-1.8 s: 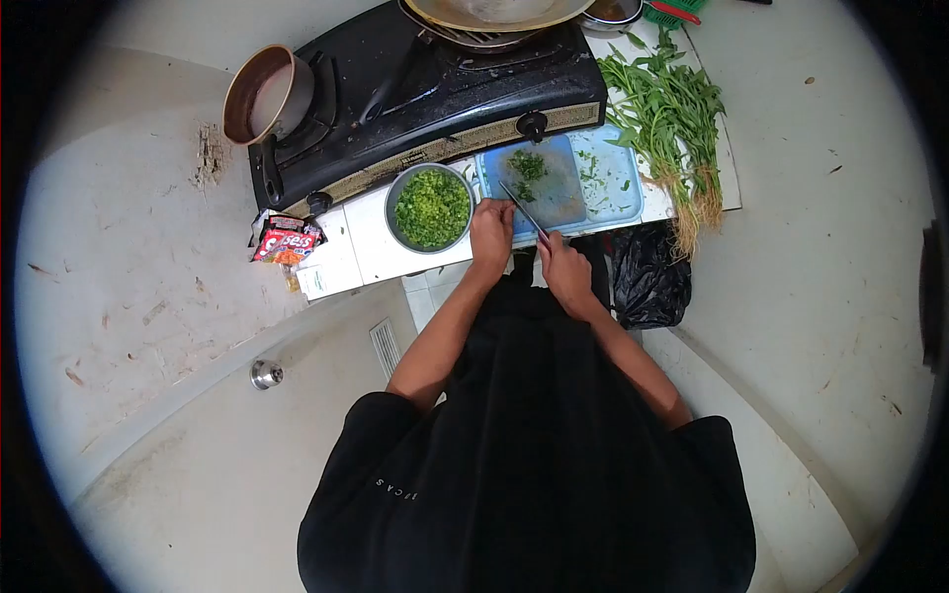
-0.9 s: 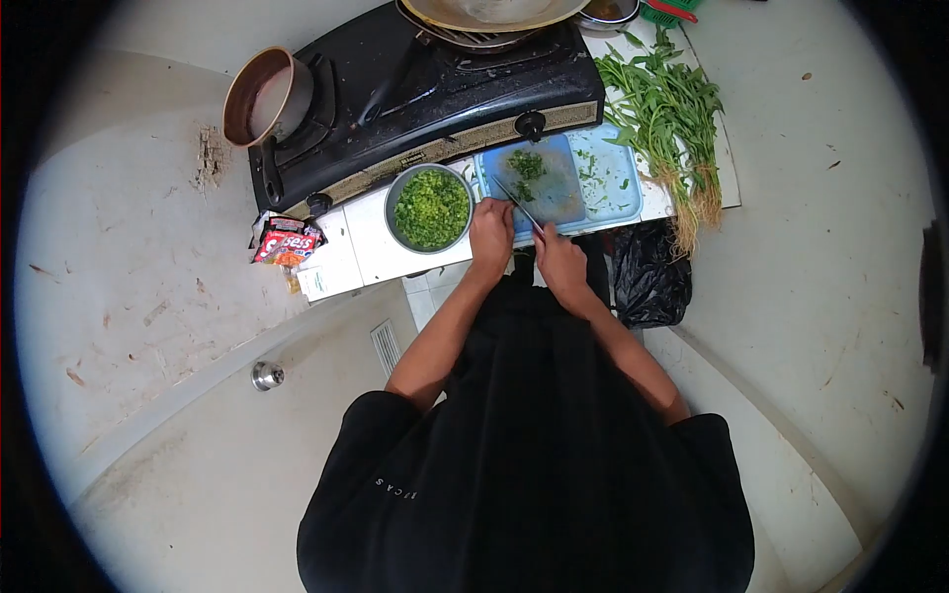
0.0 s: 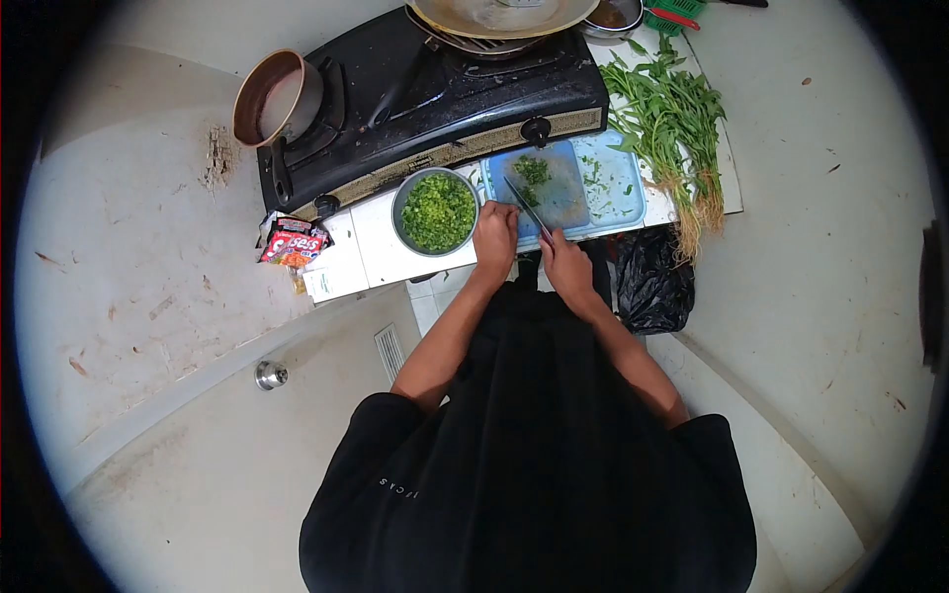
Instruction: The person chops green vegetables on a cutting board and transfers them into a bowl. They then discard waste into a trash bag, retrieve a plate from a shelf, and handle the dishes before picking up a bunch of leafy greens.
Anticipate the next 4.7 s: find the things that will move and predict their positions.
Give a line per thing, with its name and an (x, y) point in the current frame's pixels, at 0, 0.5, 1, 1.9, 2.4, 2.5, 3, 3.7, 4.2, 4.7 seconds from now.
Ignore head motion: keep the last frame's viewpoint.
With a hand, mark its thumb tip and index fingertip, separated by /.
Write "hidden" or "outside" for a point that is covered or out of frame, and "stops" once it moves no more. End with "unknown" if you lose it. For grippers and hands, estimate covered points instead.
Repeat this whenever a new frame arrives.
red-handled kitchen knife: (535, 216) (538, 227) (537, 215) (537, 219) (535, 227) (534, 228) (544, 204) (566, 189) (572, 185) (575, 181)
left hand: (512, 209)/(512, 206) (515, 209)/(513, 207) (515, 209)/(514, 205) (516, 218)/(516, 210) (518, 221)/(517, 209) (518, 222)/(517, 210) (517, 207)/(516, 205) (534, 177)/(526, 153) stops
right hand: (541, 238)/(554, 238) (544, 244)/(555, 245) (543, 237)/(554, 236) (541, 240)/(553, 239) (541, 246)/(552, 246) (540, 245)/(551, 246) (548, 231)/(560, 231) (572, 204)/(585, 204) (583, 204)/(594, 202) (586, 201)/(599, 197)

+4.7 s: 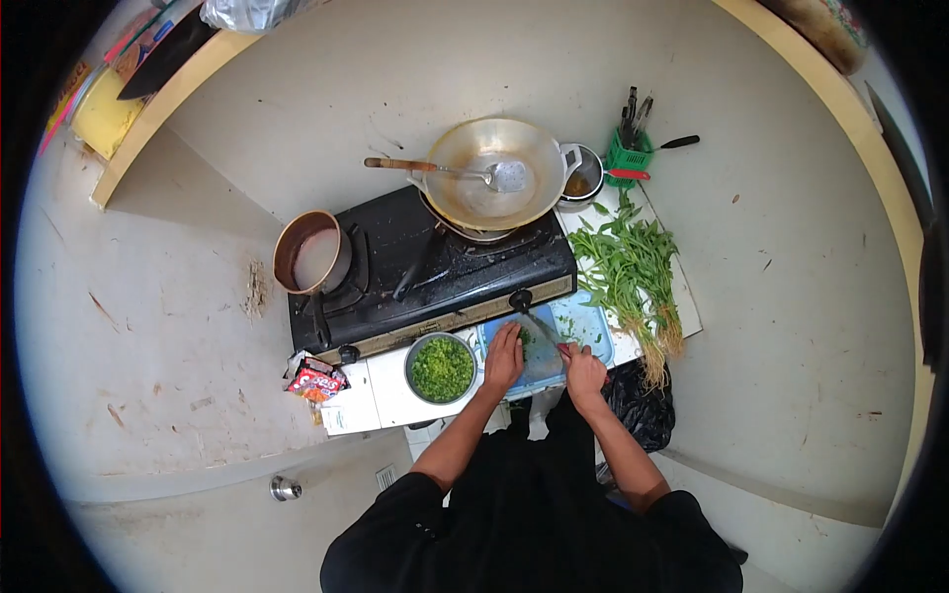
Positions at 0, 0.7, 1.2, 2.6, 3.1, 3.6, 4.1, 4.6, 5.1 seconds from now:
red-handled kitchen knife: (553, 338) (557, 370) (556, 370) (565, 372) (546, 364) (520, 346) (509, 341) (509, 339) (524, 341)
left hand: (518, 337)/(518, 321) (528, 352)/(530, 334) (525, 349)/(524, 326) (497, 330)/(503, 319) (417, 356)/(421, 343) (453, 370)/(456, 364) (433, 370)/(434, 368) (451, 401)/(448, 391) (447, 406)/(451, 396)
right hand: (563, 353)/(573, 348) (565, 383)/(574, 377) (561, 383)/(571, 381) (567, 387)/(576, 384) (552, 385)/(561, 376) (536, 363)/(538, 351) (525, 348)/(524, 336) (523, 352)/(524, 332) (526, 361)/(528, 345)

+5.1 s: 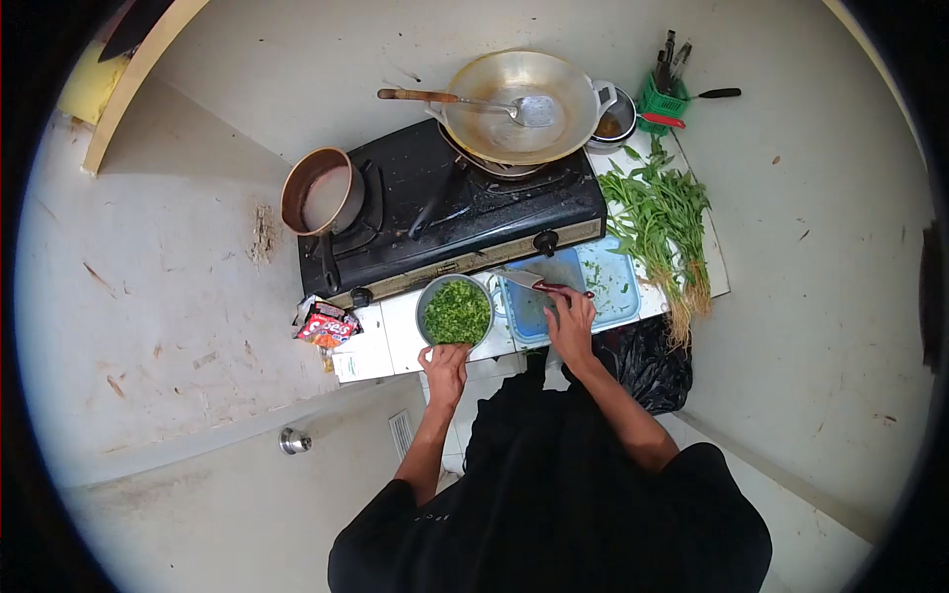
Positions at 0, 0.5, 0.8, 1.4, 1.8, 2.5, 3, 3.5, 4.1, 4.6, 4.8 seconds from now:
grey bowl: (455, 311) (535, 323) (595, 355) (647, 400) (650, 376) (658, 365) (655, 350) (657, 350) (653, 349) (663, 359) (661, 377)
heap of chopped greens: (457, 313) (541, 327) (602, 360) (647, 402) (651, 376) hidden hidden hidden hidden hidden (655, 351)
left hand: (463, 353)/(469, 342) (520, 372)/(537, 362) (562, 391)/(582, 385) (624, 412)/(629, 413) (640, 383)/(643, 384) (657, 362)/(655, 357) (662, 336)/(660, 335) (661, 331)/(662, 338) (655, 324)/(655, 328) (670, 336)/(669, 344) (665, 368)/(662, 369)
right hand: (550, 308)/(553, 291) (561, 330)/(572, 305) (616, 370)/(634, 351) (653, 416)/(657, 410) (663, 390)/(671, 387) (702, 388)/(703, 387) (704, 382)/(705, 383) (696, 370)/(703, 367) (697, 373)/(704, 370) (686, 374)/(687, 374) (694, 373)/(688, 372)

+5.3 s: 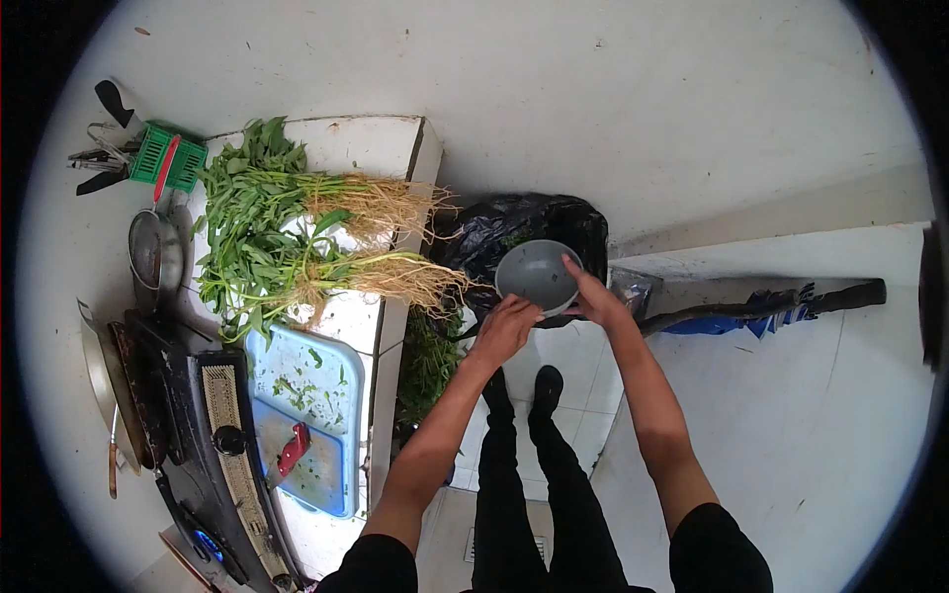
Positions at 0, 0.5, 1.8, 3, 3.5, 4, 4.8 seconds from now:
grey bowl: (537, 277) (531, 374) (337, 575) (311, 533) (307, 538) (294, 534) (303, 538)
left hand: (535, 314)/(535, 309) (492, 390)/(487, 378) (317, 591)/(322, 578) (292, 553)/(297, 539) (295, 553)/(297, 538) (288, 548)/(289, 533) (301, 555)/(308, 544)
right hand: (565, 255)/(570, 261) (558, 362)/(555, 339) (331, 562)/(330, 534) (319, 521)/(312, 495) (301, 533)/(310, 502) (314, 510)/(324, 487) (342, 493)/(344, 475)

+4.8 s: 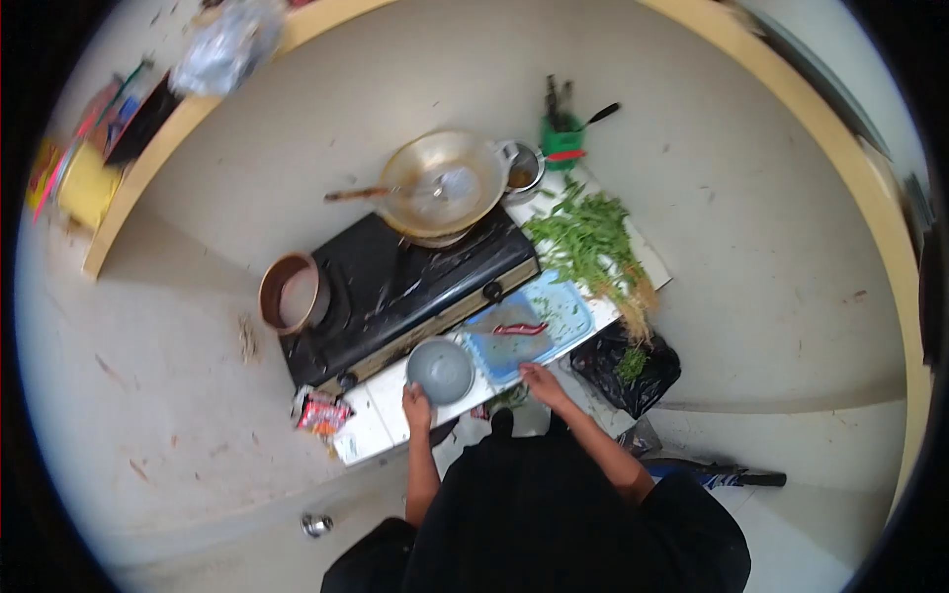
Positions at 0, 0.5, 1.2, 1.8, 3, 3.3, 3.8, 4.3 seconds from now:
grey plate with food residue: hidden (811, 75) (811, 75) (812, 73) (386, 386) (396, 439) (390, 425) (394, 416)
left hand: (414, 379)/(416, 378) (453, 311)/(440, 303) outside outside/(749, 12) (344, 457)/(346, 440) (376, 485)/(376, 475) (365, 463)/(366, 454) (366, 450)/(368, 442)
right hand: (520, 368)/(518, 363) (589, 283)/(580, 274) unknown

